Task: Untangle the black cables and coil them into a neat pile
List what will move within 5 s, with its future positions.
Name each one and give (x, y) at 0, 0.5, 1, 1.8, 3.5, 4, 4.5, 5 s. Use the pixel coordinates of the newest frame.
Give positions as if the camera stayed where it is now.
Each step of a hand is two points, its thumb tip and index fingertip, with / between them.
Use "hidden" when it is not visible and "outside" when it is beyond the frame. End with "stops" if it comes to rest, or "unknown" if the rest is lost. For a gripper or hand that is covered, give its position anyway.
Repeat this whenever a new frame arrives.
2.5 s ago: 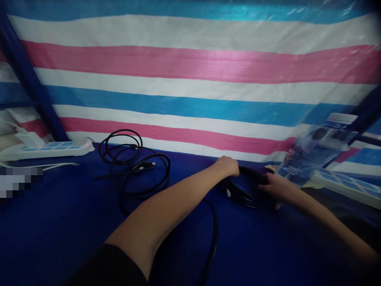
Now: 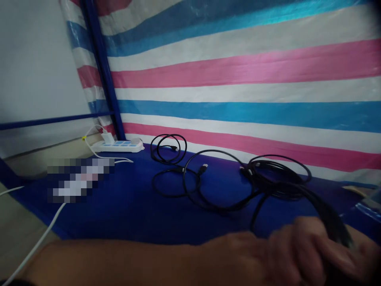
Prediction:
thick black HDMI cable: hidden (258, 183) (242, 175) (240, 205) (256, 205) (266, 188) (275, 193) (283, 114)
left hand: outside (203, 174)/(201, 156) (199, 144)/(202, 151) (194, 172)/(207, 170) (183, 187)/(182, 190) (224, 196)/(230, 195) (238, 169)/(249, 183) (345, 42)/(327, 78)

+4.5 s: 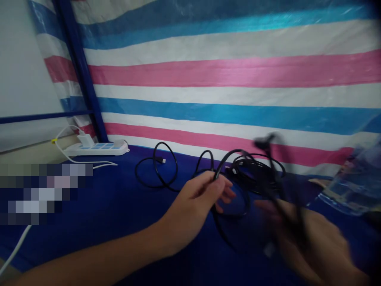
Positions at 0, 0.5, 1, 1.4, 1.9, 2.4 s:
thick black HDMI cable: (256, 191) (275, 113) (252, 85) (225, 109) (254, 126) (259, 122)
left hand: (222, 174)/(233, 187) (312, 55)/(298, 88) (267, 6)/(252, 56) (251, 55)/(238, 81) (282, 99)/(272, 100) (251, 93)/(258, 90)
right hand: (263, 214)/(250, 210) (317, 115)/(269, 124) (266, 129)/(261, 124) (290, 98)/(283, 109) (268, 101)/(258, 67) (262, 102)/(267, 108)

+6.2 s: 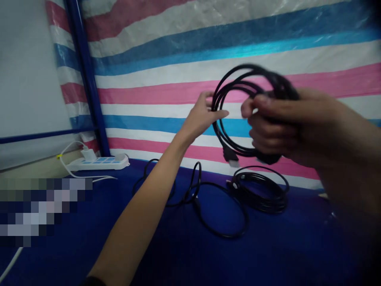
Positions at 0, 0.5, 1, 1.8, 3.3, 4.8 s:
thick black HDMI cable: (253, 114) (263, 158) (264, 190) (267, 193) stops
thin black HDMI cable: (194, 197) (194, 197) (194, 197) (174, 188) (220, 100) (240, 166)
left hand: (230, 112)/(225, 99) (246, 146)/(246, 151) (252, 179)/(242, 175) (151, 182)/(144, 180) (165, 60)/(163, 50) (245, 116)/(242, 108)
right hand: (248, 110)/(247, 125) (266, 142)/(267, 143) (264, 178)/(263, 177) (198, 210)/(203, 211) (279, 171)/(281, 174) (244, 111)/(248, 118)

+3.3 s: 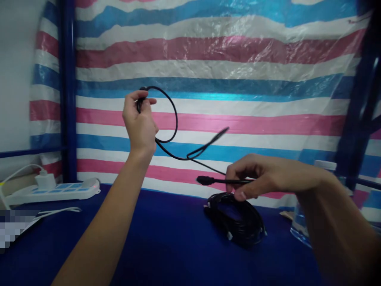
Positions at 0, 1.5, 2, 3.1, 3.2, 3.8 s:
thin black HDMI cable: (182, 147) (200, 196) (210, 149) (218, 148) (219, 146) (222, 152)
left hand: (147, 102)/(147, 94) (209, 149)/(208, 142) (173, 123)/(173, 119) (220, 162)/(234, 142) (222, 163)/(229, 142) (197, 120)/(204, 127)
right hand: (234, 197)/(237, 199) (208, 146)/(212, 150) (247, 127)/(254, 136) (228, 132)/(229, 137) (227, 134)/(230, 137) (225, 134)/(233, 123)

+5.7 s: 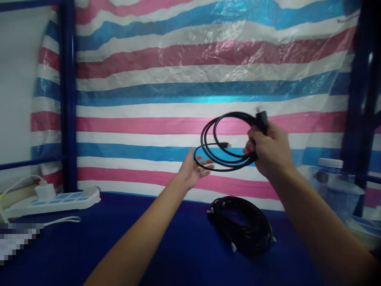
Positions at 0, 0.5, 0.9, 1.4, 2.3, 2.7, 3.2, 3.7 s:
thin black HDMI cable: (229, 141) (213, 161) (195, 177) (189, 221) (190, 243) (190, 239) (194, 242) (197, 263)
left hand: (192, 148)/(203, 157) (211, 146)/(213, 155) (196, 161)/(193, 164) (186, 206)/(179, 219) (196, 229)/(184, 232) (187, 219)/(183, 227) (189, 232)/(174, 239) (191, 240)/(186, 254)
right hand: (249, 130)/(251, 131) (218, 149)/(214, 139) (200, 164)/(199, 167) (194, 211)/(191, 213) (193, 234)/(208, 248) (191, 226)/(192, 232) (196, 239)/(195, 241) (191, 246)/(218, 274)

